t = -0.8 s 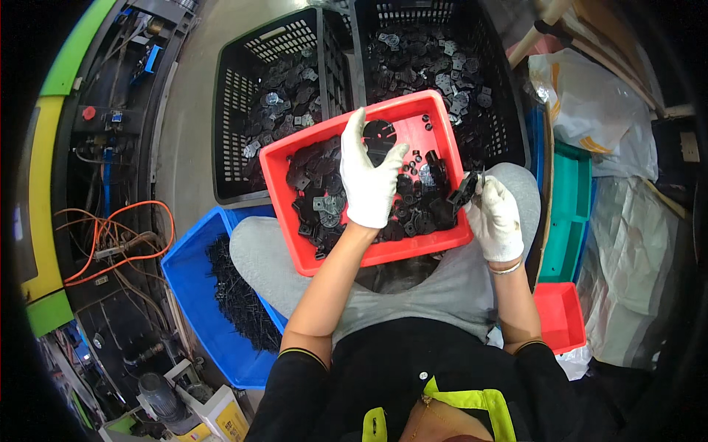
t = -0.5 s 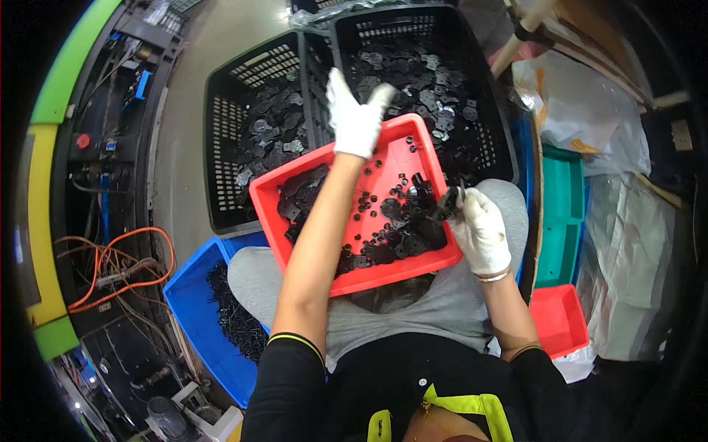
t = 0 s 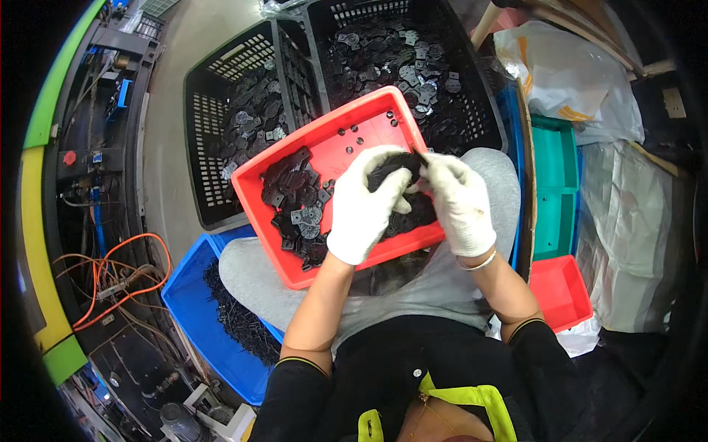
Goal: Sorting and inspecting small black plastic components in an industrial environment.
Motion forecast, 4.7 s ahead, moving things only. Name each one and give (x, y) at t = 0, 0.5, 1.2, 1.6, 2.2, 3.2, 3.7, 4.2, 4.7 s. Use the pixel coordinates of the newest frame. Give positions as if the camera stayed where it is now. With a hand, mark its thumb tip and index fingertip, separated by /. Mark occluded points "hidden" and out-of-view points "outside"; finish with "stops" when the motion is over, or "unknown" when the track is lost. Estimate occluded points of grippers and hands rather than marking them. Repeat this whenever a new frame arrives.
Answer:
round black plastic part: (396, 170) (376, 199) (377, 218) (370, 219) (384, 219) (377, 213) (378, 216) (380, 205) (397, 202)
thin trimming knife: (421, 158) (417, 193) (422, 210) (418, 208) (424, 172) (402, 211) (404, 218) (415, 201) (421, 183)
left hand: (408, 175)/(402, 152) (392, 205)/(390, 182) (406, 222)/(394, 214) (404, 219)/(387, 214) (382, 200)/(382, 203) (387, 214)/(373, 204) (385, 220)/(375, 213) (383, 213)/(377, 202) (388, 212)/(387, 183)
right hand: (438, 161)/(426, 155) (437, 192)/(437, 192) (438, 205)/(440, 209) (430, 201)/(432, 207) (443, 179)/(432, 186) (424, 206)/(416, 220) (424, 216)/(416, 231) (437, 202)/(424, 213) (438, 192)/(423, 192)

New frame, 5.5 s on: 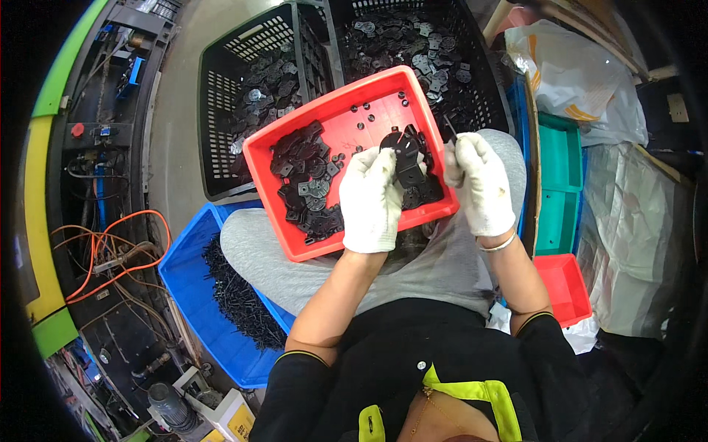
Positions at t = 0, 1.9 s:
left hand: (389, 154)/(387, 143) (390, 171)/(378, 152)
right hand: (462, 140)/(450, 143) (515, 70)/(504, 47)

